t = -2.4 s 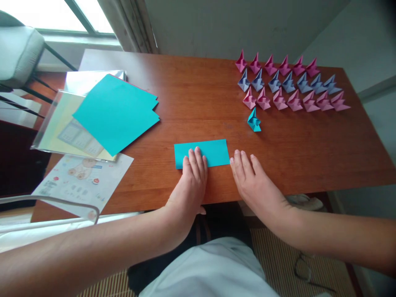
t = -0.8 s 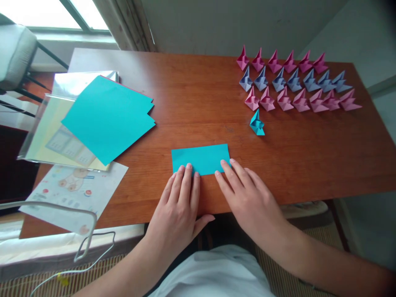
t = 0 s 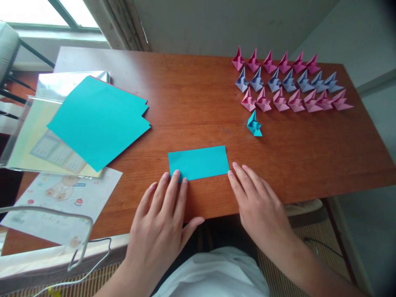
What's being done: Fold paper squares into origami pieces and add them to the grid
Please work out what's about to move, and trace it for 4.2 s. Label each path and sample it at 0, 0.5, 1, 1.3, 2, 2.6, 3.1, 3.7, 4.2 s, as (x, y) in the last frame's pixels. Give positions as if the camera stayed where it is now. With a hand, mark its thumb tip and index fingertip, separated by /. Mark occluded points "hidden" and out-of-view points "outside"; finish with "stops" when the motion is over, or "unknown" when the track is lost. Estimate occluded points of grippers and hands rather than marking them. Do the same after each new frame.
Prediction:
folded turquoise paper sheet: (198, 163) (198, 163) (198, 160) (198, 159) (199, 184) (204, 172) (219, 189) (216, 197) (217, 200)
left hand: (201, 217)/(187, 180) (189, 213)/(176, 182) (211, 208)/(204, 180) (206, 203)/(203, 178) (185, 187)/(187, 170) (191, 195)/(196, 177) (208, 200)/(207, 207) (204, 198)/(197, 212) (204, 197)/(196, 212)
right hand: (243, 192)/(230, 172) (239, 190)/(227, 172) (228, 179)/(224, 166) (223, 172)/(215, 163) (210, 217)/(207, 202) (231, 197)/(222, 194) (228, 184)/(222, 185) (222, 185)/(220, 176) (221, 182)/(221, 186)

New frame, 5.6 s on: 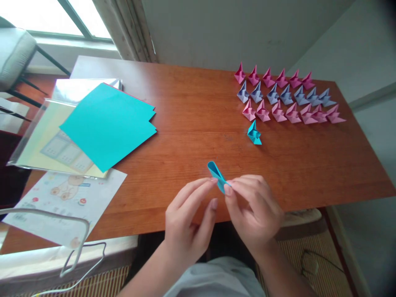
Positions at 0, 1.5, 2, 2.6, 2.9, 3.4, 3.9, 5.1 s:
folded turquoise paper sheet: (218, 176) (225, 192) (225, 192) (219, 193) (218, 194) (219, 193) (213, 188) (202, 181)
left hand: (212, 204)/(220, 187) (218, 184)/(221, 184) (218, 184)/(221, 185) (209, 182)/(211, 183) (206, 183)/(208, 184) (207, 180)/(209, 182) (201, 176)/(203, 176) (187, 171)/(190, 170)
right hand: (228, 188)/(226, 189) (230, 181)/(228, 178) (229, 182)/(228, 178) (231, 179)/(228, 179) (234, 179)/(232, 182) (233, 174)/(230, 181) (224, 175)/(223, 183) (215, 176)/(225, 191)

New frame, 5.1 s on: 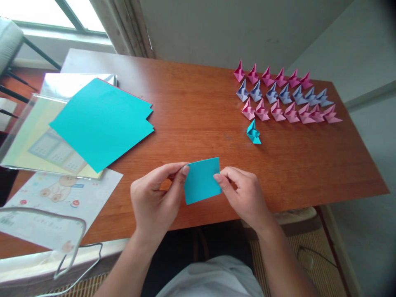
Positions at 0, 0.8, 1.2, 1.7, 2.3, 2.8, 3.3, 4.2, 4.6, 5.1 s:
folded turquoise paper sheet: (202, 181) (203, 174) (213, 183) (213, 185) (207, 183) (209, 183) (208, 186) (213, 192) (213, 195) (210, 208)
left hand: (187, 171)/(189, 169) (187, 165)/(186, 164) (201, 172)/(200, 174) (199, 176)/(200, 180) (192, 175)/(191, 177) (191, 179)/(193, 183) (191, 180)/(192, 185) (193, 185)/(195, 190) (189, 185)/(194, 192) (196, 196)/(201, 193)
right hand: (215, 176)/(225, 191) (221, 175)/(237, 195) (228, 163)/(222, 172) (226, 167)/(227, 181) (219, 173)/(221, 184) (225, 171)/(225, 183) (224, 175)/(220, 172) (223, 172)/(221, 178) (221, 172)/(222, 183) (211, 186)/(214, 194)

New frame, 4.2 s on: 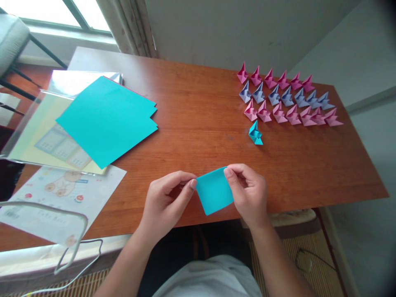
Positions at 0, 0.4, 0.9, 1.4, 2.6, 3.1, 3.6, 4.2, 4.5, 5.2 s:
folded turquoise paper sheet: (215, 191) (215, 193) (212, 206) (202, 201) (213, 168) (213, 169) (210, 169) (210, 170) (210, 170) (208, 166)
left hand: (196, 183)/(197, 188) (192, 182)/(196, 190) (198, 194)/(203, 191) (201, 178)/(202, 182) (196, 173)/(206, 157) (197, 173)/(206, 156) (195, 172)/(207, 157) (195, 172)/(208, 157) (195, 172)/(207, 156) (200, 181)/(211, 171)
right hand: (226, 171)/(223, 177) (223, 171)/(224, 183) (214, 184)/(215, 192) (211, 191)/(209, 173) (227, 160)/(226, 158) (230, 166)/(221, 159) (223, 177)/(216, 172) (225, 184)/(214, 176) stops

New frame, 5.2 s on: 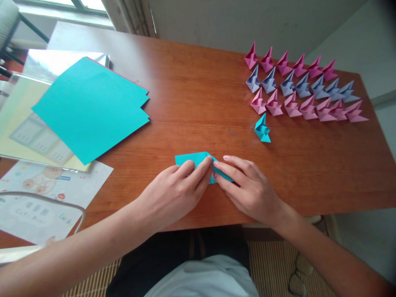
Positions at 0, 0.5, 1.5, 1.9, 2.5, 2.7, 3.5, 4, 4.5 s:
folded turquoise paper sheet: (205, 165) (207, 167) (208, 167) (208, 167) (210, 171) (210, 170) (214, 176) (212, 171) (212, 170)
left hand: (196, 182)/(209, 170) (202, 188)/(211, 169) (206, 197)/(212, 173) (208, 195)/(212, 173) (200, 181)/(206, 174) (202, 179)/(208, 170) (200, 173)/(209, 160) (193, 176)/(200, 162) (195, 176)/(202, 160)
right hand: (223, 183)/(211, 177) (216, 156)/(217, 160) (239, 171)/(243, 172) (233, 173)/(241, 176) (216, 175)/(221, 166) (221, 172)/(222, 176) (232, 166)/(234, 150) (229, 160)/(229, 157) (230, 161)/(228, 157)

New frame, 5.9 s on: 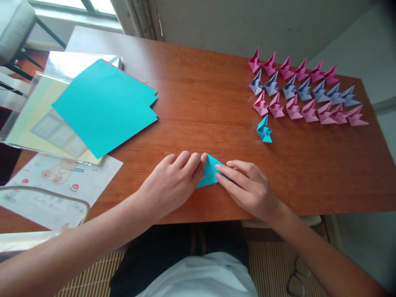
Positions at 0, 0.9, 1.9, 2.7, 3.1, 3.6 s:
left hand: (197, 174)/(205, 156) (196, 174)/(206, 155) (198, 178)/(208, 166) stops

